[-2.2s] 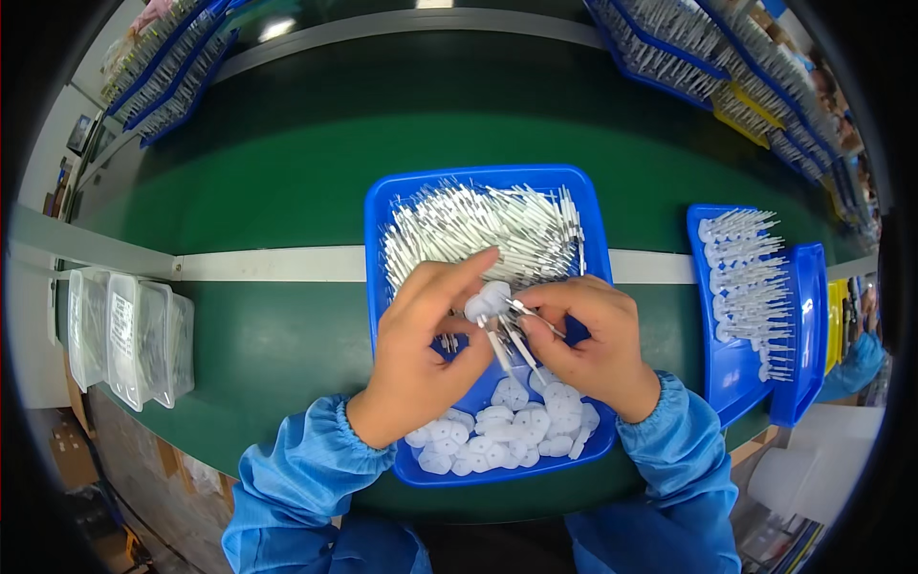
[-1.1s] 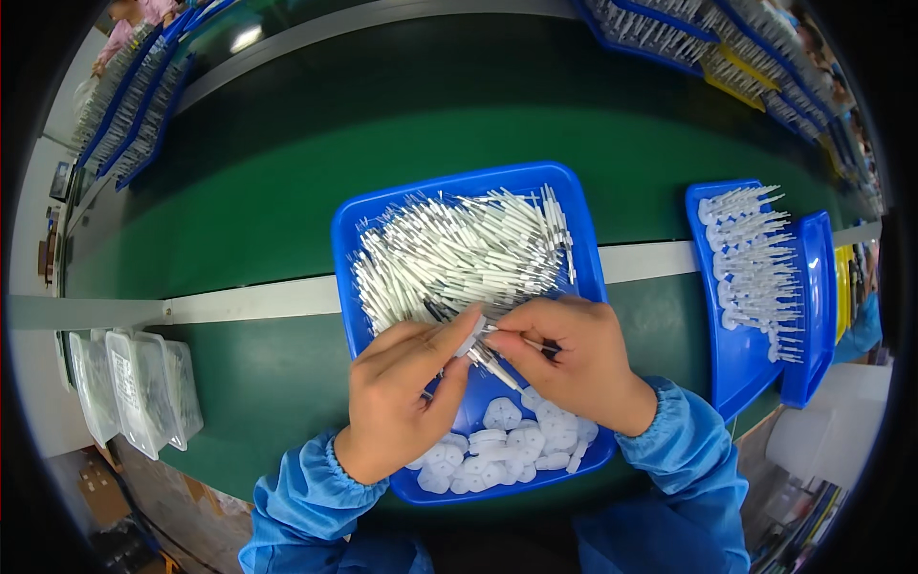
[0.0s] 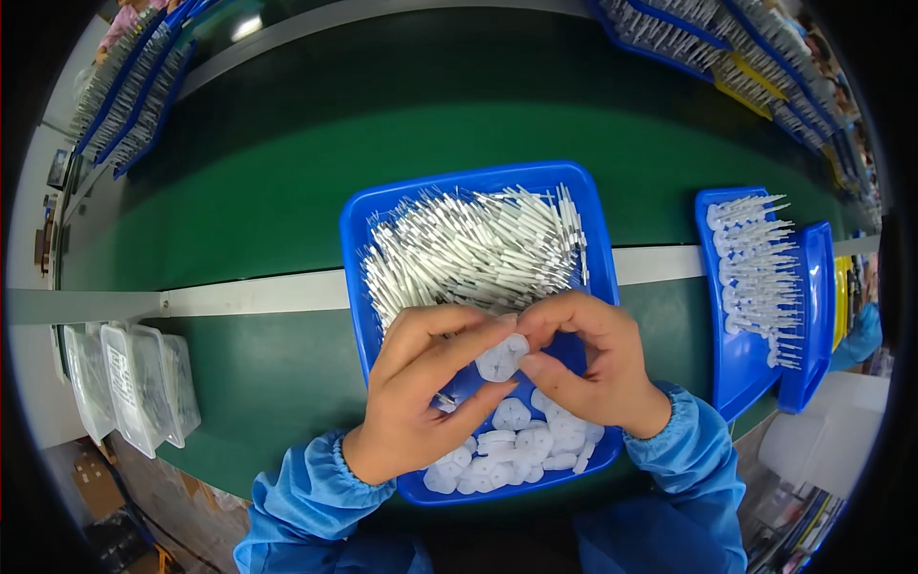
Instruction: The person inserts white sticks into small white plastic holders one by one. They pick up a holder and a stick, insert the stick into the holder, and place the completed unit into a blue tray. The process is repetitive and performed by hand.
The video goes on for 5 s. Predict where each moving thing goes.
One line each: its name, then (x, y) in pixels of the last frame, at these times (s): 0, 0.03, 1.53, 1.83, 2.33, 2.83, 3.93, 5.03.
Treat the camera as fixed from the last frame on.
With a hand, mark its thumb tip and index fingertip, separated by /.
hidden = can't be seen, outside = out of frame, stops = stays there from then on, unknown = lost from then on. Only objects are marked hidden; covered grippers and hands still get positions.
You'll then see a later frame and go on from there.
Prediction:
white plastic holder: (502, 357) (503, 358) (572, 363) (572, 361) (761, 352) (771, 352) hidden hidden
white plastic holder: hidden hidden hidden hidden hidden hidden (432, 365) (478, 328)
left hand: (500, 384)/(508, 324) (501, 384)/(512, 325) (542, 360)/(559, 346) (542, 355)/(556, 344) (531, 355)/(552, 338) (446, 412)/(442, 397) (431, 376)/(436, 342) (474, 343)/(490, 291)
right hand: (516, 363)/(518, 329) (517, 361)/(519, 329) (585, 373)/(596, 358) (580, 368)/(587, 359) (762, 359)/(762, 365) (750, 374)/(754, 370) (546, 341)/(545, 337) (542, 350)/(546, 334)

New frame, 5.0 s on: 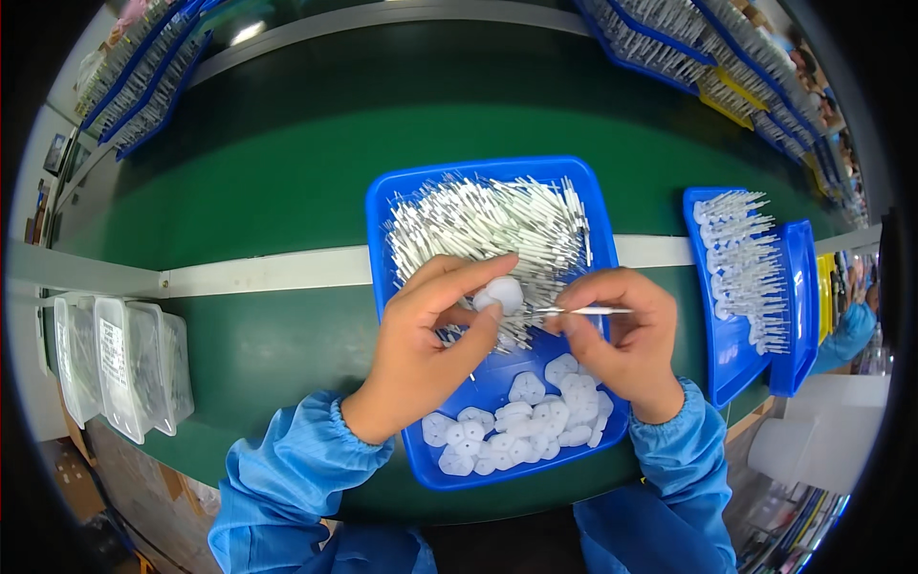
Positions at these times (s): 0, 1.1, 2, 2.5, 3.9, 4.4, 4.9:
white plastic holder: (498, 297) (501, 287) (504, 308) (516, 309) (487, 308) (503, 308) (495, 298)
white stick with metal tip: (581, 311) (535, 300) (524, 306) (554, 319) (501, 363) (519, 358) (520, 342)
white stick with metal tip: hidden hidden hidden hidden (530, 315) (552, 327) (534, 319)
left hand: (492, 314)/(509, 261) (487, 312)/(509, 263) (492, 330)/(511, 280) (510, 345)/(514, 278) (487, 326)/(502, 272) (492, 327)/(512, 284) (486, 323)/(506, 274)
right hand: (557, 316)/(561, 300) (532, 321)/(537, 302) (525, 317)/(540, 307) (528, 324)/(539, 307) (559, 323)/(559, 314) (540, 335)/(545, 313) (541, 337)/(543, 317)

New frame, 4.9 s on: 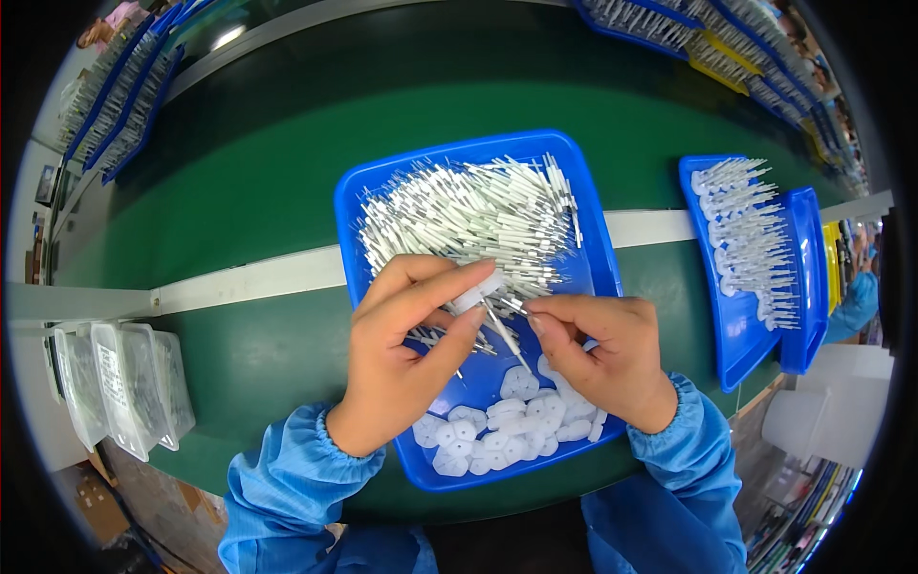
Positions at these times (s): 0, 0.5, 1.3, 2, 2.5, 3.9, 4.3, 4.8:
white plastic holder: (476, 291) (491, 303) (495, 318) (503, 326) (513, 335) (472, 301) (494, 304) (490, 301)
white stick with metal tip: (506, 337) (516, 349) (525, 351) hidden hidden (469, 354) (486, 357) (482, 360)
white stick with metal tip: (522, 310) (512, 306) (513, 312) hidden hidden (501, 346) (507, 354) (508, 357)
white stick with metal tip: hidden hidden hidden hidden hidden (547, 302) (588, 293) (559, 304)
left hand: (470, 317)/(486, 265) (473, 323)/(500, 277) (483, 335)/(502, 289) (503, 355)/(511, 290) (508, 363)/(529, 297) (470, 325)/(493, 250) (482, 328)/(509, 272) (473, 330)/(495, 267)
right hand: (531, 329)/(531, 308) (504, 331)/(517, 320) (514, 327)/(525, 319) (529, 343)/(532, 298) (528, 340)/(538, 305) (574, 307)/(563, 291) (583, 318)/(575, 261) (543, 314)/(551, 279)

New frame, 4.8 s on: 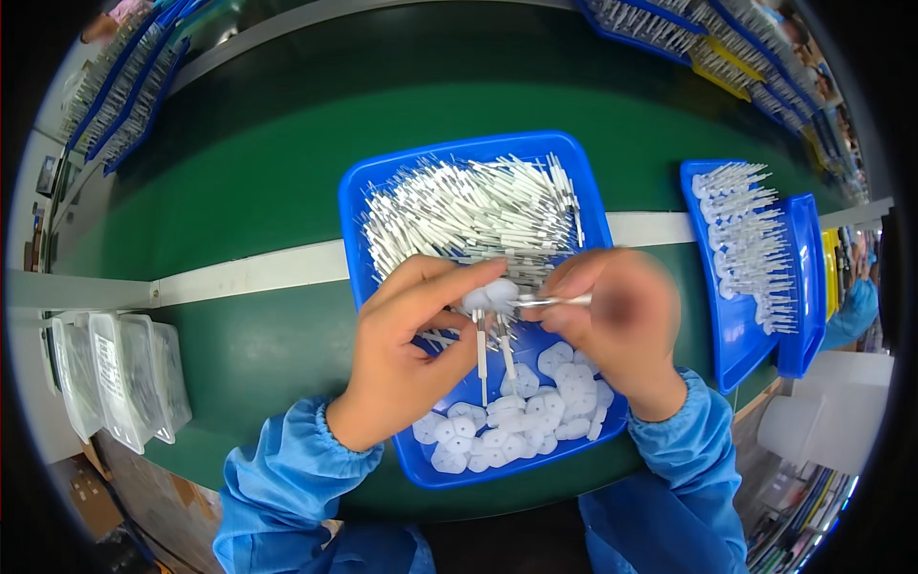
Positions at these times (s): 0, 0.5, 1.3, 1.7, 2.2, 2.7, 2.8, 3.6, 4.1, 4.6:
white plastic holder: (491, 297) (475, 289) (499, 304) (494, 311) (498, 319) (513, 331) (521, 330) (569, 322) (560, 324) (759, 335)
white stick with metal tip: (482, 356) (496, 341) (511, 351) (519, 357) hidden hidden hidden hidden hidden hidden
white stick with metal tip: (508, 353) (509, 334) (517, 339) (526, 349) hidden hidden hidden hidden hidden hidden
white stick with metal tip: (559, 301) (532, 315) (515, 301) (512, 303) hidden hidden hidden hidden hidden hidden
left hand: (473, 326)/(496, 263) (461, 320)/(486, 265) (471, 325)/(502, 281) (474, 336)/(500, 282) (502, 348)/(505, 280) (502, 357)/(524, 293) (503, 356)/(530, 293) (521, 342)/(573, 289) (531, 321)/(558, 301) (485, 321)/(513, 296)
right hand: (543, 311)/(552, 276) (525, 328)/(526, 301) (513, 316)/(525, 309) (512, 318)/(521, 309) (521, 335)/(526, 291) (530, 340)/(534, 303) (534, 343)/(537, 305) (589, 330)/(597, 319) (574, 328)/(581, 315) (759, 346)/(761, 343)

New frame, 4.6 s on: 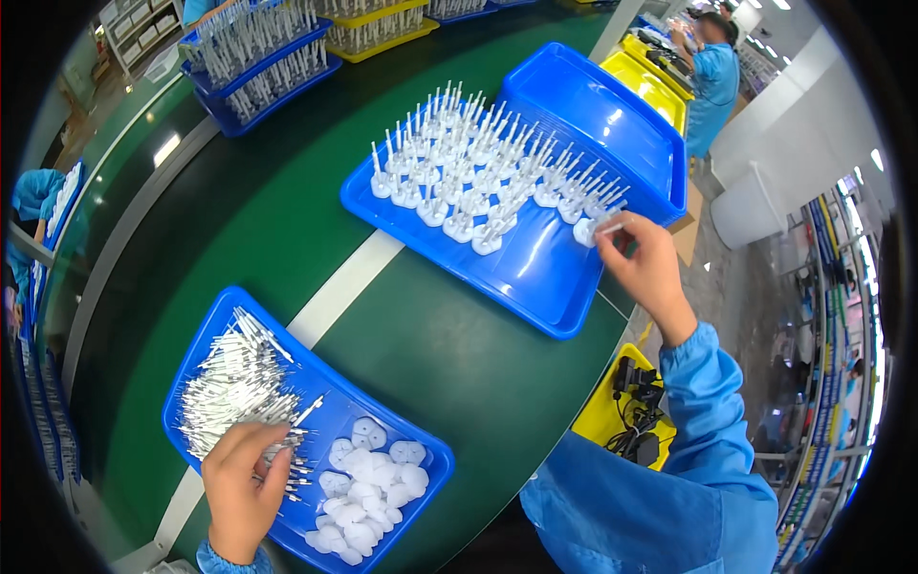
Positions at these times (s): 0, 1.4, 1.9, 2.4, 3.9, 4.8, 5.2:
white plastic holder: hidden hidden hidden (258, 450) (260, 440) (278, 442) (285, 450)
white stick with metal tip: hidden hidden (340, 427) (291, 433) (285, 428) (285, 431) (285, 452)
left hand: (286, 456)/(283, 430) (300, 497)/(293, 471) (329, 488)/(328, 466) (267, 459)/(238, 438) (275, 448)/(246, 419) (296, 455)/(261, 424) (309, 460)/(264, 435)
right hand: (597, 241)/(598, 236) (329, 413)/(309, 413) (356, 422)/(337, 421) (298, 441)/(279, 431) (293, 440)/(291, 426) (294, 436)/(289, 428) (305, 452)/(273, 427)

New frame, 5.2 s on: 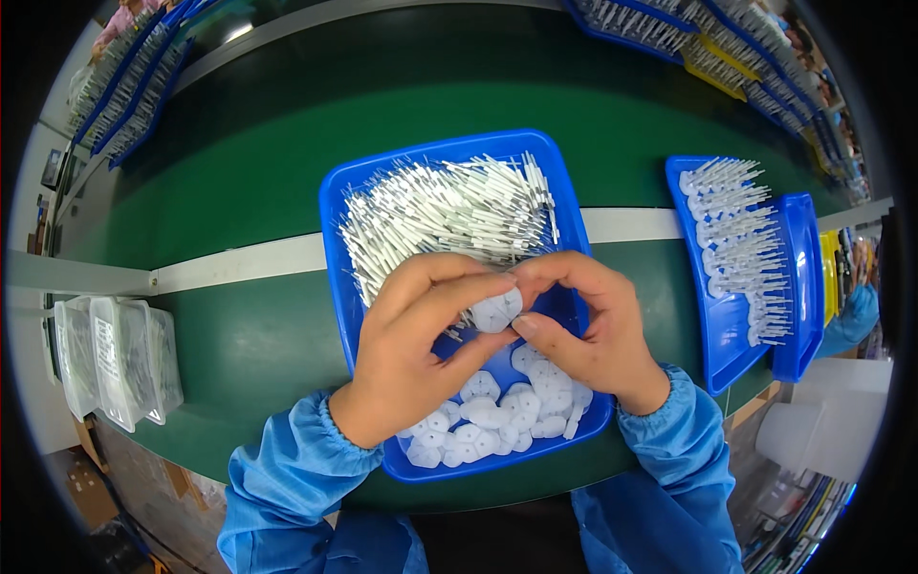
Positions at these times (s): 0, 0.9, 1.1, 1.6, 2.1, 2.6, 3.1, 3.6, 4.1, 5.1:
white plastic holder: (496, 309) (460, 295) (466, 272) (470, 283) (465, 276) (477, 289) (478, 297) (492, 293) (510, 315) (426, 260)
white stick with metal tip: (488, 311) (459, 355) (481, 326) (500, 336) (499, 318) (505, 338) (506, 330) hidden hidden (424, 322)
white stick with metal tip: hidden hidden hidden (527, 304) (512, 294) (500, 291) (498, 292) (537, 306) (510, 306) (452, 305)
left hand: (494, 334)/(503, 280) (455, 302)/(470, 255) (456, 291)/(468, 239) (466, 301)/(476, 251) (461, 298)/(472, 248) (468, 311)/(487, 264) (471, 318)/(482, 271) (490, 327)/(489, 263) (490, 343)/(514, 285) (422, 276)/(426, 212)
right hand: (516, 326)/(514, 281) (553, 310)/(540, 299) (554, 303)/(551, 299) (527, 311)/(515, 291) (518, 313)/(515, 291) (502, 311)/(508, 307) (500, 302)/(512, 295) (511, 307)/(517, 294) (527, 312)/(529, 285) (494, 322)/(491, 310)

